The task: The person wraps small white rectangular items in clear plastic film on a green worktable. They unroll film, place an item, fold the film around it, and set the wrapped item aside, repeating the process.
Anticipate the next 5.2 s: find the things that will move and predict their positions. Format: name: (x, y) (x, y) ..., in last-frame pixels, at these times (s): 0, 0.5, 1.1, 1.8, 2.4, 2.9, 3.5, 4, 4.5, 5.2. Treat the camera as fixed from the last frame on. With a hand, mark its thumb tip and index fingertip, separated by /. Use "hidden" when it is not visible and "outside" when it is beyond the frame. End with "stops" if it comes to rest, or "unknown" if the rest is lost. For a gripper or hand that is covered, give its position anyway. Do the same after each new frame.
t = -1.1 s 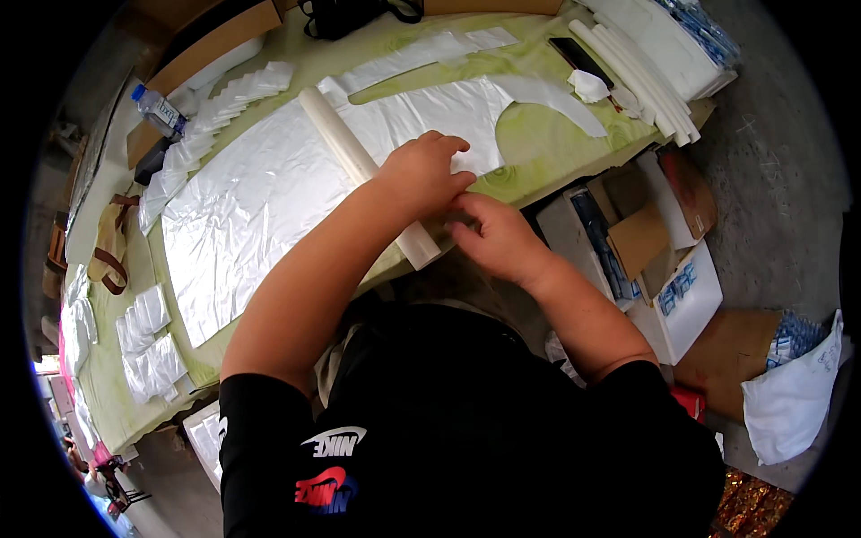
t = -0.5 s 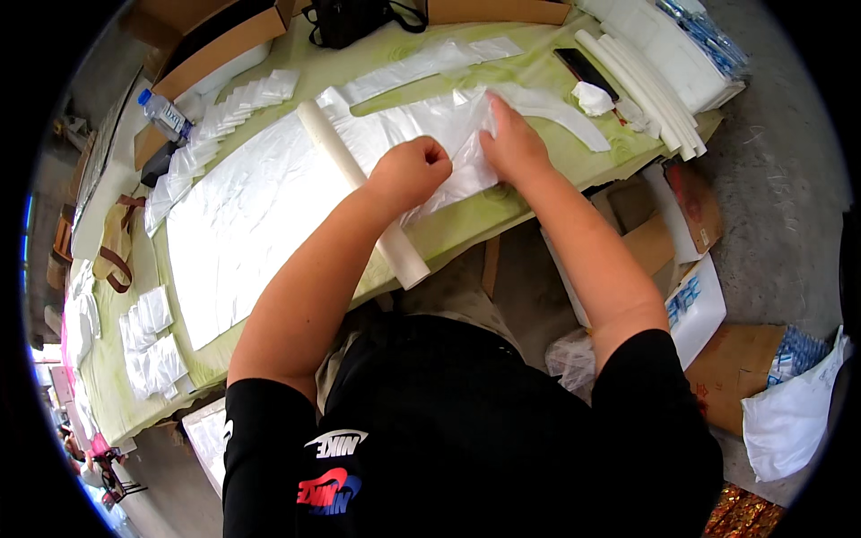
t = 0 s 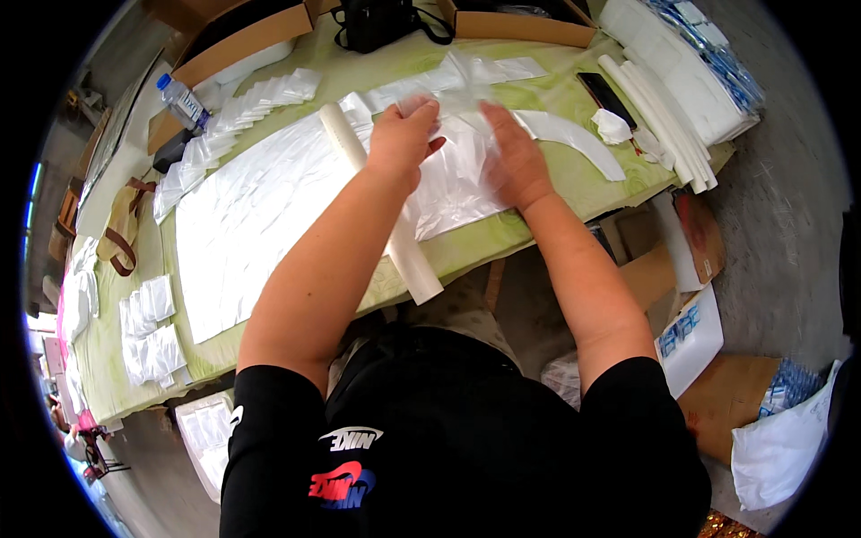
white roll of plastic film: (370, 188) (370, 188) (370, 203) (374, 204) (371, 202) (375, 195) (326, 222) (322, 224) (321, 226) (304, 230)
thin translucent plastic bag: (309, 195) (319, 207) (300, 210) (314, 208) (312, 201) (294, 214) (256, 226) stops
left hand: (436, 102)/(428, 103) (245, 219)/(225, 201) (372, 217)/(359, 182) (300, 195)/(300, 189) (293, 179)/(286, 184) (357, 200)/(346, 157) (342, 224)/(343, 200) (331, 241)/(331, 215) (330, 242)/(331, 220) (302, 236)/(308, 198)
right hand: (487, 150)/(486, 101) (523, 130)/(536, 109) (407, 278)/(396, 266) (407, 276)/(396, 262) (404, 277)/(397, 263) (398, 290)/(386, 276) (380, 227)/(367, 203) (408, 108)/(427, 82) (391, 155)/(385, 118) (313, 270)/(289, 256)

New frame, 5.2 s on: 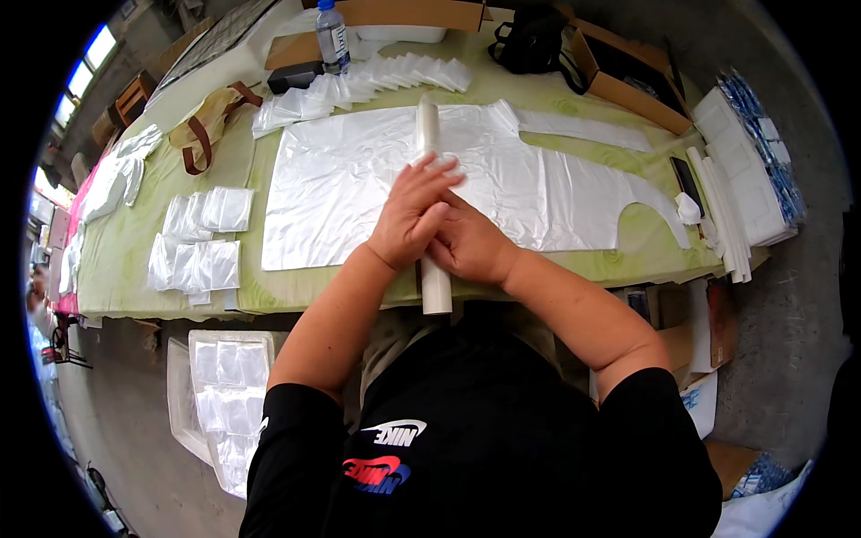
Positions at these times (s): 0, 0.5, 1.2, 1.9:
white roll of plastic film: (432, 204) (398, 206) (284, 208) (415, 202)
left hand: (442, 208)/(458, 177) (423, 234)/(421, 204) (299, 199)/(277, 163) (401, 175)/(401, 143)
right hand: (430, 244)/(413, 222) (431, 272)/(423, 260) (442, 266)/(434, 255) (425, 304)/(426, 244)

